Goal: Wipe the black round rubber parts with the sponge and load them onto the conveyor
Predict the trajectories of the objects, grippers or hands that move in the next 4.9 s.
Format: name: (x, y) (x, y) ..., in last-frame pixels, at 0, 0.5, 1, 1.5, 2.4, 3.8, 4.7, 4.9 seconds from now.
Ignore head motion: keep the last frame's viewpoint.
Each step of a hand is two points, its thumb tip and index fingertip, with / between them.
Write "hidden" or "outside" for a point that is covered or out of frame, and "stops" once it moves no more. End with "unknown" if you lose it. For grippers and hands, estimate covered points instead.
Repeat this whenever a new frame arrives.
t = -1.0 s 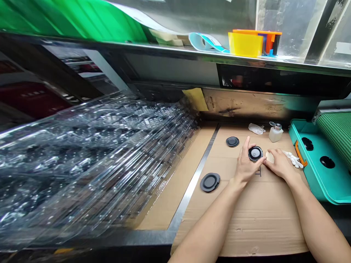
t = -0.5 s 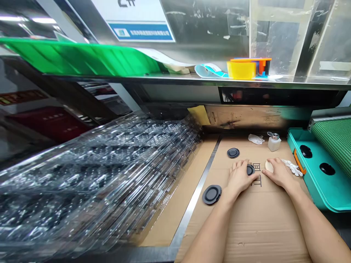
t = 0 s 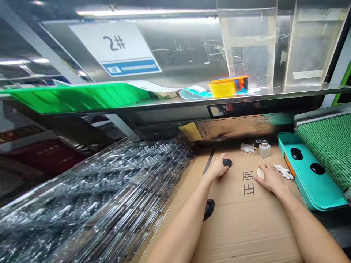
black round rubber part: (228, 163) (219, 164) hidden hidden (217, 163) stops
black round rubber part: hidden outside outside (333, 130) (240, 171) (242, 171) (245, 173) (246, 174)
cream half-round sponge: (261, 173) (261, 173) hidden hidden (261, 174) (243, 171) (243, 175) (247, 169)
left hand: (227, 166)/(226, 154) (222, 169)/(223, 159) (347, 134)/(347, 124) (337, 127)/(332, 126) (236, 167)/(241, 164) (240, 164)/(245, 163) (242, 165)/(246, 165) (243, 164)/(248, 165)

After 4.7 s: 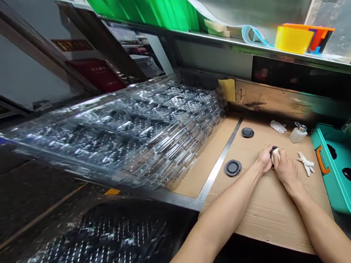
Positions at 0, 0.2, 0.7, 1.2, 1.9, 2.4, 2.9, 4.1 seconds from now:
black round rubber part: (274, 153) (274, 154) (266, 147) (279, 158) (279, 162) (279, 165) (272, 155) (279, 163)
cream half-round sponge: (276, 154) (281, 150) (295, 175) (295, 175) (295, 175) (295, 175) (295, 175) hidden
small white cloth: (306, 164) (306, 164) (300, 158) (294, 152) hidden hidden (290, 156) hidden
left hand: (271, 144)/(277, 146) (273, 144)/(279, 147) (262, 136)/(267, 139) (276, 148)/(287, 157) (279, 148)/(281, 166) (282, 151)/(283, 167) (267, 145)/(278, 153) (278, 149)/(282, 165)
right hand: (279, 151)/(282, 151) (280, 151)/(283, 150) (292, 152)/(294, 150) (292, 150)/(289, 150) (282, 158)/(279, 159) (285, 161)/(281, 164) (289, 155)/(286, 158) (282, 157)/(279, 160)

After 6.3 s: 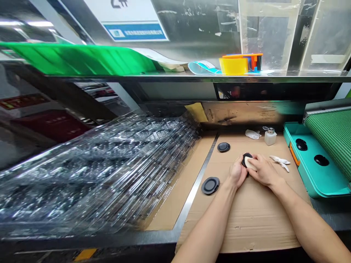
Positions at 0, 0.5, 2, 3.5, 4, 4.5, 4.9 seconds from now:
black round rubber part: (246, 159) (246, 164) (216, 193) (216, 176) (214, 176) stops
black round rubber part: hidden hidden hidden outside outside (308, 127) (248, 158)
cream half-round sponge: (250, 163) (258, 161) (258, 160) (258, 162) (259, 160) (260, 159) (260, 158)
left hand: (242, 154)/(247, 153) (257, 167)/(241, 148) (218, 203)/(226, 185) (218, 181)/(225, 167) outside (316, 121)/(308, 122) (243, 152)/(252, 152)
right hand: (251, 165)/(250, 162) (256, 164)/(255, 159) (256, 162)/(257, 158) (255, 165)/(256, 162) unknown

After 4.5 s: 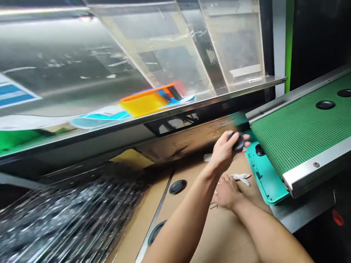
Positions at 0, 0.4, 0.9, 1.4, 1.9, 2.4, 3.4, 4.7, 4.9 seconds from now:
black round rubber part: (237, 142) (202, 190) (205, 186) (205, 188) (206, 185) (208, 189) (199, 187) (208, 192) (208, 191)
cream half-round sponge: (212, 187) (212, 185) (188, 197) (199, 186) (193, 199) (204, 191) (207, 192) stops
small white cloth: (241, 178) (241, 178) (241, 178) (241, 178) (241, 178) (241, 178) (224, 172) (207, 186) (212, 173)
left hand: (240, 134)/(237, 136) (194, 186)/(203, 182) (198, 183)/(208, 176) (198, 181)/(206, 175) (199, 181)/(208, 177) (201, 183)/(210, 178) (191, 184)/(201, 180) (200, 182)/(213, 186) (200, 180)/(214, 184)
right hand: (213, 194)/(215, 188) (215, 190)/(214, 183) (200, 195)/(201, 187) (207, 186)/(209, 177) (206, 199)/(203, 193) (211, 197)/(208, 191) (226, 174)/(230, 174) (212, 184)/(214, 187) (214, 172)/(216, 173)

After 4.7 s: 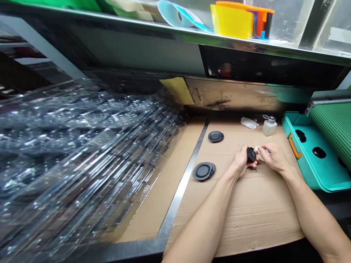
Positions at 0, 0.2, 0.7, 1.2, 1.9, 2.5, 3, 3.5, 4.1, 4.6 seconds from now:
black round rubber part: (251, 155) (251, 154) (255, 156) (249, 152) (253, 157) (253, 159) (254, 157) (253, 160) (243, 150) (240, 146)
cream half-round sponge: (262, 156) (262, 156) (262, 156) (262, 156) (262, 156) (262, 156) (262, 156) (262, 156) (262, 156) (261, 148)
small white cloth: (257, 150) (266, 139) (269, 118) (261, 130) (253, 151) hidden hidden (261, 152) (273, 147) (278, 151)
left hand: (247, 143)/(257, 152) (248, 141)/(258, 150) (252, 141)/(262, 150) (242, 138)/(254, 147) (250, 142)/(257, 158) (250, 145)/(257, 161) (251, 146)/(258, 162) (250, 146)/(257, 157) (238, 145)/(250, 147) (236, 140)/(242, 137)
right hand: (260, 149)/(259, 153) (266, 140)/(264, 141) (274, 118)/(273, 119) (264, 130)/(264, 131) (255, 151)/(254, 154) (255, 153)/(255, 155) (257, 153)/(255, 156) (259, 154)/(257, 156) (269, 146)/(268, 147) (261, 152)/(259, 145)

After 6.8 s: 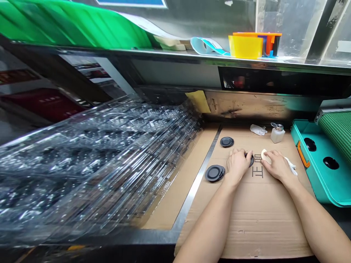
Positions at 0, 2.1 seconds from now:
right hand: (263, 160)/(264, 155) outside

